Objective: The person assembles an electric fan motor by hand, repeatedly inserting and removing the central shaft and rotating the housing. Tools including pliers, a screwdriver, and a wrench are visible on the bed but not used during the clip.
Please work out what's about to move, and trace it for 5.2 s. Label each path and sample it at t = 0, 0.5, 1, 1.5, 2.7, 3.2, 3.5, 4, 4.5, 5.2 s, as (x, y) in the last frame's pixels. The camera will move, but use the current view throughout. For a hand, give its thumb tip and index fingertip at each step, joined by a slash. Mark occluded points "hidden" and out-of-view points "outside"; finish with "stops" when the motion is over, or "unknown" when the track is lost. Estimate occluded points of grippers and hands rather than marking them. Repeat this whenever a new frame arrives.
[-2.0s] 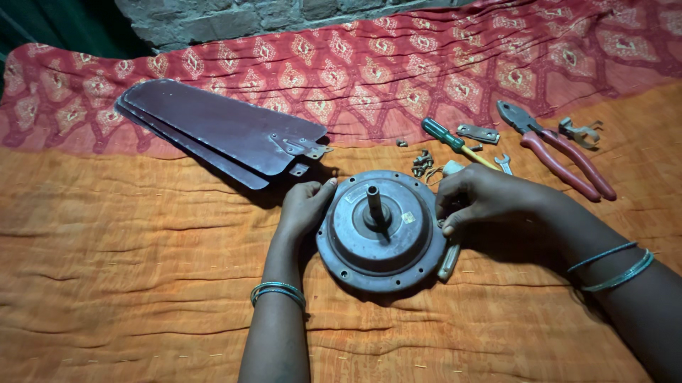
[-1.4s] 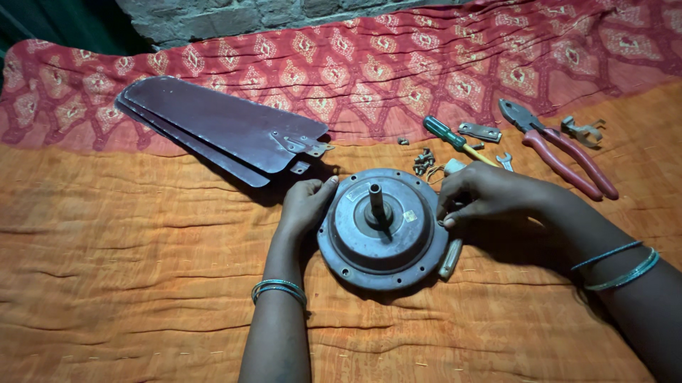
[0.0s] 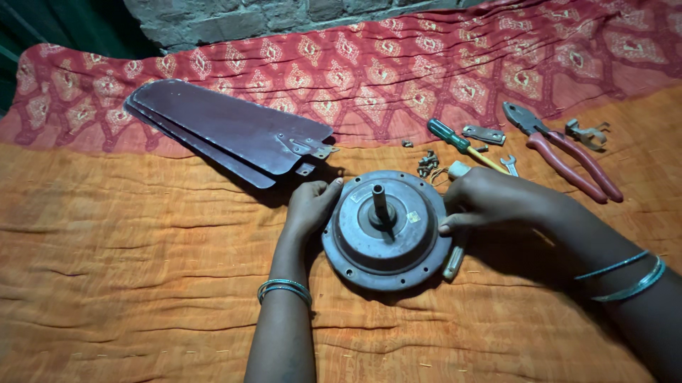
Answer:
green-handled screwdriver: (467, 148) (467, 148) (467, 148) (467, 148) (467, 148) (467, 146) (477, 130) (550, 88) (537, 90) (522, 97)
right hand: (447, 233)/(447, 217) (445, 234)/(442, 218) (454, 232)/(439, 220) (455, 226)/(446, 215) (452, 230)/(446, 219) (467, 145)/(478, 145) (474, 141)/(484, 131) (538, 82)/(540, 66) (526, 90)/(537, 70) (506, 97)/(524, 84)

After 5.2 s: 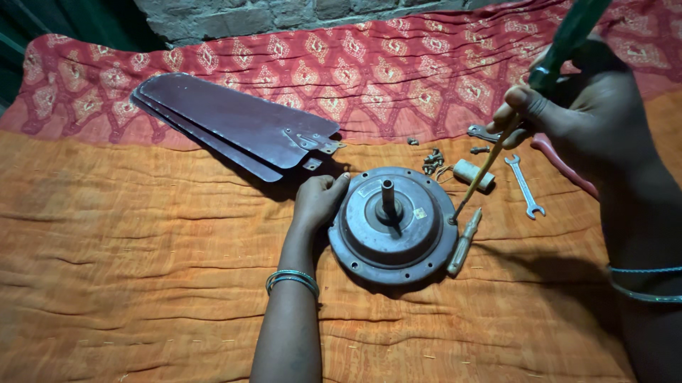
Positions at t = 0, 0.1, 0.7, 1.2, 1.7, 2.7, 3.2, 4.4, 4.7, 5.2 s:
green-handled screwdriver: (536, 90) (535, 91) (520, 94) (527, 87) (519, 90) (505, 94) (499, 103) (496, 102) (493, 116) (490, 107)
small metal screw: (452, 221) (452, 221) (451, 224) (455, 222) (454, 222) (450, 225) (451, 242) stops
right hand: (518, 92)/(536, 79) (515, 90)/(533, 77) (494, 92)/(508, 89) (498, 95)/(506, 103) (495, 107)/(502, 103) (485, 120)/(479, 117) (472, 117)/(481, 124) (470, 135)/(477, 135) (469, 153)/(473, 148) (473, 144)/(470, 142)

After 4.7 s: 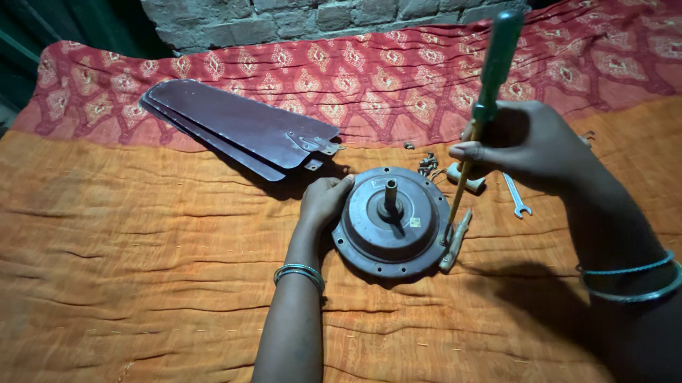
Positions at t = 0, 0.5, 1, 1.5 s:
green-handled screwdriver: (482, 119) (479, 111) (500, 97) (502, 90)
small metal screw: (444, 244) (447, 241) (445, 212) (446, 212)
left hand: (352, 176)/(347, 197) (352, 175)/(345, 199) (335, 213)/(327, 234) (351, 192)/(345, 199)
right hand: (461, 154)/(465, 150) (465, 146)/(462, 145) (480, 123)/(476, 128) (481, 116)/(477, 122)

